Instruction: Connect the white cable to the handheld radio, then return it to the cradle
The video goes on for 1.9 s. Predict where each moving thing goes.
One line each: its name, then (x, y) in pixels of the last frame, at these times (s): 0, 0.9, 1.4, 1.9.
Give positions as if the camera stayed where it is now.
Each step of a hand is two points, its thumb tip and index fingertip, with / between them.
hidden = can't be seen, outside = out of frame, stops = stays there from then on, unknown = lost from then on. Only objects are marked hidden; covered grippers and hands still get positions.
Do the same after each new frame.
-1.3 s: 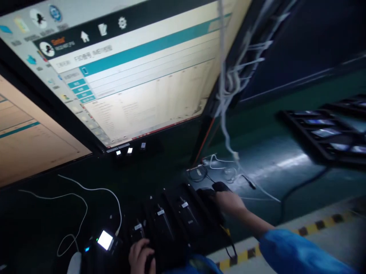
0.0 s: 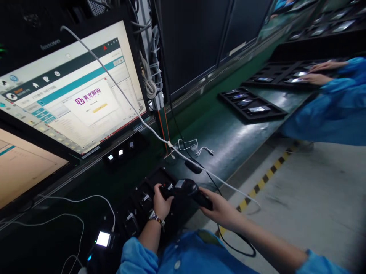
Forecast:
black barcode scanner: (189, 191) (178, 175) (183, 182) (183, 182)
black handheld radio: (168, 190) (153, 218) (154, 216) (158, 211)
long white cable: (168, 143) (168, 143) (152, 162) (147, 163)
left hand: (171, 197)/(162, 186) (143, 206)/(156, 208) (143, 205)/(160, 201) (148, 202)/(169, 211)
right hand: (200, 206)/(191, 190) (181, 172)/(179, 176) (167, 211)/(163, 217) (175, 216)/(175, 224)

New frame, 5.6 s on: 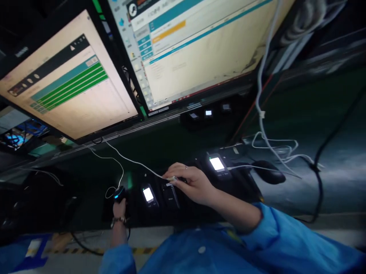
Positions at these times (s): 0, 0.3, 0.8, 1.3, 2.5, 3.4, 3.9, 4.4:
barcode scanner with blue light: (119, 195) (158, 195) (170, 189) (165, 192) (165, 196) (168, 195) (167, 192) (128, 199)
thin white cable: (134, 162) (140, 158) (142, 156) (138, 157) (137, 159) (138, 159) (138, 157) (139, 167)
left hand: (126, 198)/(127, 202) (164, 202)/(161, 205) (171, 198)/(168, 203) (168, 199)/(165, 207) (168, 202)/(165, 205) (170, 201)/(166, 202) (169, 200)/(166, 202) (134, 199)/(134, 199)
right hand: (169, 180)/(163, 178) (178, 174)/(171, 172) (182, 172)/(176, 170) (180, 174)/(173, 172) (179, 179)/(172, 178) (183, 177)/(174, 177) (186, 176)/(177, 176) (180, 184)/(175, 183)

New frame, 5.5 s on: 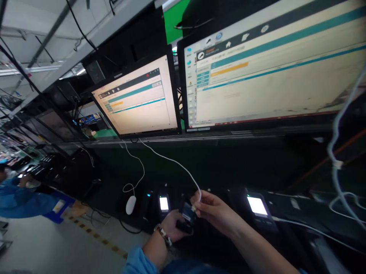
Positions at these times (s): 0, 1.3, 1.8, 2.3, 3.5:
black handheld radio: hidden (218, 211) (218, 211) (218, 211) (229, 211)
right hand: (195, 204)/(198, 203) (183, 197)/(187, 198) (261, 222)/(251, 212) (283, 223)/(269, 222) (309, 235)/(318, 241)

